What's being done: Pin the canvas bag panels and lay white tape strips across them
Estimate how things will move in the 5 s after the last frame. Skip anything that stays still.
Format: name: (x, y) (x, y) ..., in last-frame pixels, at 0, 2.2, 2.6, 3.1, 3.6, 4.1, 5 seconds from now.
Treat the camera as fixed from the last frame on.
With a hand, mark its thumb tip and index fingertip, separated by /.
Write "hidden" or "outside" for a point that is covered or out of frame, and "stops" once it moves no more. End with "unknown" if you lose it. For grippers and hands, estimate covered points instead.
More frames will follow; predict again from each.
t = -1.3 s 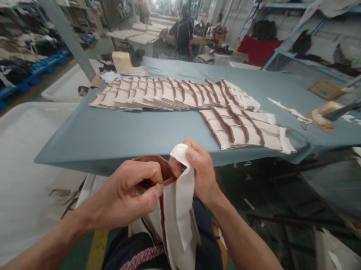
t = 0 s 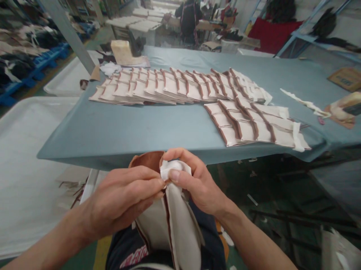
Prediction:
cream canvas bag panel with brown lining: (166, 210) (151, 216) (179, 199) (172, 208) (170, 211) (168, 208) (164, 215)
white tape strip: (174, 168) (168, 160) (185, 150) (180, 167) (180, 174) (177, 172) (170, 166)
left hand: (152, 192)/(164, 194) (126, 214)/(93, 232) (157, 190)/(162, 193) (168, 188)/(161, 198) (166, 186)/(161, 198) (165, 184)/(157, 193) (159, 187)/(160, 205)
right hand: (164, 174)/(163, 163) (166, 152)/(156, 141) (163, 152)/(170, 132) (160, 211)/(169, 149) (165, 197)/(164, 156) (161, 186)/(164, 154) (170, 163)/(166, 168)

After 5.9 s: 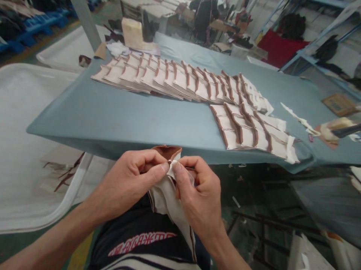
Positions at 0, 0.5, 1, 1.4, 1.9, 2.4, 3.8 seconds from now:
cream canvas bag panel with brown lining: (168, 197) (172, 188) (165, 181) (163, 181) (166, 182) (169, 182) (174, 187)
white tape strip: (174, 170) (192, 182) (168, 173) (169, 171) (167, 173) (171, 175) (179, 186)
left hand: (170, 168)/(167, 178) (166, 162)/(166, 172) (169, 167)/(161, 176) (168, 167)/(157, 178) (168, 168)/(163, 176) (169, 164)/(161, 181) (169, 178)/(171, 185)
right hand: (175, 164)/(174, 172) (193, 170)/(194, 186) (171, 168)/(172, 177) (171, 168)/(173, 173) (168, 168)/(173, 175) (170, 171)/(177, 177) (173, 170)/(177, 179)

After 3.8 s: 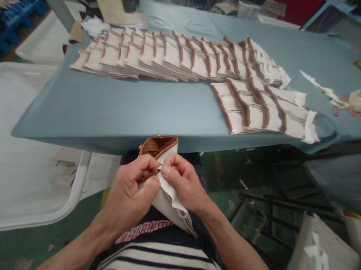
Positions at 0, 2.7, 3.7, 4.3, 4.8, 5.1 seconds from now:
cream canvas bag panel with brown lining: (162, 186) (153, 205) (152, 207) (154, 201) (153, 201) (156, 199)
white tape strip: (168, 184) (166, 218) (169, 218) (164, 214) (166, 213) (168, 211)
right hand: (158, 168)/(169, 175) (147, 218)/(166, 203) (147, 212)/(163, 200) (143, 202)/(162, 198) (146, 197)/(163, 195) (152, 194)/(164, 196)

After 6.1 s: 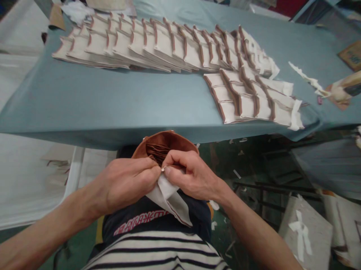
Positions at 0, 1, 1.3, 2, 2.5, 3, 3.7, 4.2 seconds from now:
cream canvas bag panel with brown lining: (161, 180) (169, 178) (165, 178) (160, 178) (160, 174) (160, 174) (161, 172) (153, 175)
white tape strip: (168, 184) (169, 193) (166, 194) (167, 195) (175, 180) (176, 177) (169, 177) (163, 179)
right hand: (166, 173)/(168, 176) (169, 180)/(161, 163) (160, 190)/(177, 176) (164, 165)/(175, 181) (165, 153)/(181, 169) (168, 148)/(181, 166) (175, 148)/(174, 165) (164, 166)/(166, 168)

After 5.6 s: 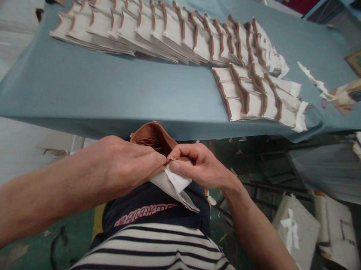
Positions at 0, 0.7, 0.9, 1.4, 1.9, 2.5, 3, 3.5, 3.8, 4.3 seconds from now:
cream canvas bag panel with brown lining: (162, 169) (161, 171) (160, 172) (157, 175) (156, 161) (164, 160) (170, 162) stops
white tape strip: (178, 178) (172, 179) (172, 181) (172, 180) (175, 153) (183, 148) (188, 150) (188, 155) (186, 153) (186, 152)
right hand: (161, 175)/(171, 171) (162, 169)/(167, 174) (160, 175)/(168, 177) (162, 169)/(169, 173) (172, 158)/(176, 162) (182, 157)/(182, 165) (187, 155)/(188, 171) (195, 157)/(192, 162) (192, 159)/(188, 168) (189, 156)/(185, 167)

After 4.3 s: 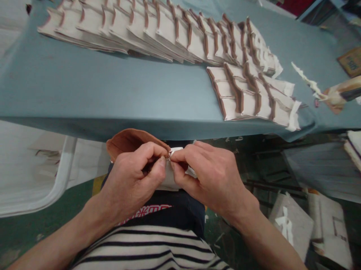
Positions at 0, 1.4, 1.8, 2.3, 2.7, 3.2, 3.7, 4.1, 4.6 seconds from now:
cream canvas bag panel with brown lining: (159, 165) (146, 162) (152, 157) (152, 156) (151, 155) (146, 157) (146, 164) (149, 172) (141, 174)
white tape strip: (176, 151) (160, 145) (158, 150) (164, 146) (167, 151) (160, 156) (163, 179) (155, 191) (147, 192)
left hand: (159, 160)/(165, 165) (154, 151)/(152, 153) (151, 153)/(149, 158) (154, 147)/(155, 153) (158, 152)/(160, 157) (150, 154)/(151, 156) (146, 156)/(149, 162) (136, 163)/(133, 172) (129, 166)/(127, 173)
right hand: (179, 157)/(175, 167) (159, 170)/(148, 156) (169, 147)/(166, 139) (159, 147)/(172, 158) (163, 152)/(171, 165) (154, 162)/(164, 175) (196, 174)/(188, 172) (155, 146)/(151, 159) (133, 155)/(158, 165)

